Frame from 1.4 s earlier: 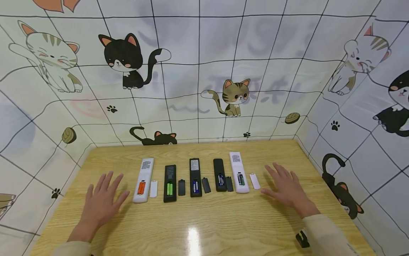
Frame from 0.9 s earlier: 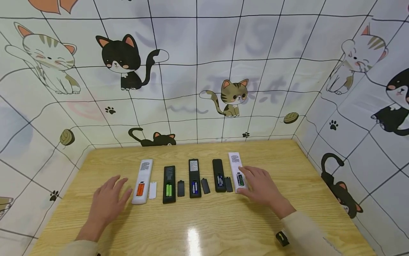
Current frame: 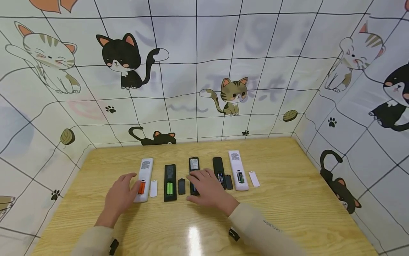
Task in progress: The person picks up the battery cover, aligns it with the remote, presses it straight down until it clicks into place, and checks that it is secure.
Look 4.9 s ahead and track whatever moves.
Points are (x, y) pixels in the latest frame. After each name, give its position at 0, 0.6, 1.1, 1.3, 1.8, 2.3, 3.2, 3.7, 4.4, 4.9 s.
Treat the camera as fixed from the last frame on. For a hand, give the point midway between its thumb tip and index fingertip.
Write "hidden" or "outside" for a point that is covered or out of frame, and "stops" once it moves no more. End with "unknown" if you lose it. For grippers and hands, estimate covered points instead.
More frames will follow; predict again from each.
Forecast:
white remote with orange batteries: (144, 180) (144, 180) (144, 180) (144, 180) (144, 180) (144, 180) (144, 179) (152, 180) (177, 184) (190, 187)
white battery cover: (154, 188) (154, 188) (154, 188) (154, 188) (153, 187) (153, 187) (155, 193) (168, 189) (186, 193) (196, 194)
left hand: (140, 178) (140, 175) (141, 173) (143, 172) (146, 172) (147, 173) (144, 170) (152, 171) (179, 173) (192, 176)
right hand: (189, 188) (161, 191) (157, 187) (156, 185) (155, 186) (155, 188) (156, 188) (168, 184) (187, 187) (195, 188)

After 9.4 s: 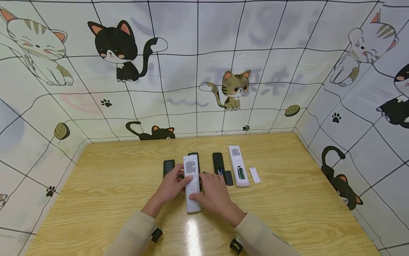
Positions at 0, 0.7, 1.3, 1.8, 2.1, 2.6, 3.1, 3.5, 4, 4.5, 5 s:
white remote with orange batteries: (192, 184) (193, 185) (193, 184) (193, 184) (191, 184) (192, 184) (193, 184) (191, 183) (190, 179) (182, 175) (165, 174)
white battery cover: (193, 198) (193, 199) (194, 199) (194, 199) (193, 199) (193, 199) (193, 199) (192, 197) (191, 194) (184, 190) (166, 188)
left hand: (193, 172) (193, 173) (194, 173) (194, 172) (192, 173) (193, 173) (194, 173) (193, 171) (192, 167) (183, 162) (165, 160)

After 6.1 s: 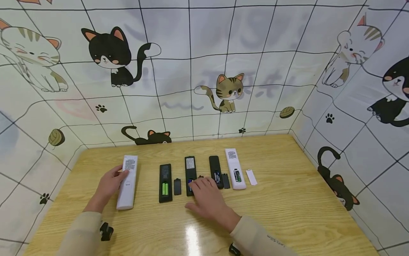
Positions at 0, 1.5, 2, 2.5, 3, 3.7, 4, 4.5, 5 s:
white battery cover: (126, 195) (118, 197) stops
left hand: (128, 168) (121, 172) (120, 174) (126, 166) (153, 169) (166, 169) (167, 170) (167, 172) (167, 175)
right hand: (190, 195) (187, 198) (187, 198) (187, 195) (183, 185) (180, 183) stops

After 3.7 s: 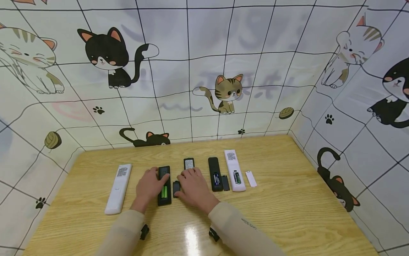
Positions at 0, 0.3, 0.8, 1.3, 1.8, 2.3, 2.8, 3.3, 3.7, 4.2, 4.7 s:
black remote with green batteries: (164, 186) (165, 185) (165, 186) (165, 185) (165, 186) (163, 187) (159, 186) (165, 186) (176, 188) (189, 189) (191, 190)
black battery cover: (176, 188) (176, 188) (176, 189) (176, 188) (176, 189) (176, 190) (175, 195) (177, 197) (185, 197) (192, 200) (194, 203)
left hand: (165, 172) (166, 173) (165, 174) (166, 178) (167, 178) (167, 177) (160, 173) (165, 172) (179, 174) (192, 175) (195, 176)
right hand: (179, 185) (178, 186) (177, 187) (177, 187) (178, 187) (178, 187) (176, 191) (177, 192) (185, 191) (191, 193) (194, 197)

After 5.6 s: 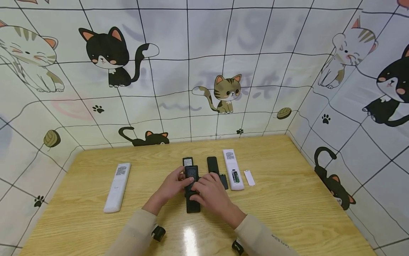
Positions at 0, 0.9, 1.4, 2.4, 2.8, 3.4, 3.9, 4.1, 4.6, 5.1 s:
black remote with green batteries: (191, 188) (192, 189) (192, 189) (192, 189) (192, 188) (191, 188) (192, 188) (191, 187) (185, 182) (165, 175)
black battery cover: (193, 201) (193, 202) (192, 201) (192, 201) (193, 202) (193, 201) (192, 200) (192, 200) (186, 195) (165, 187)
left hand: (195, 174) (195, 173) (194, 173) (194, 173) (194, 174) (194, 173) (194, 173) (194, 172) (186, 167) (164, 160)
right hand: (194, 195) (197, 186) (197, 187) (196, 187) (197, 187) (197, 186) (196, 186) (196, 186) (195, 183) (199, 183)

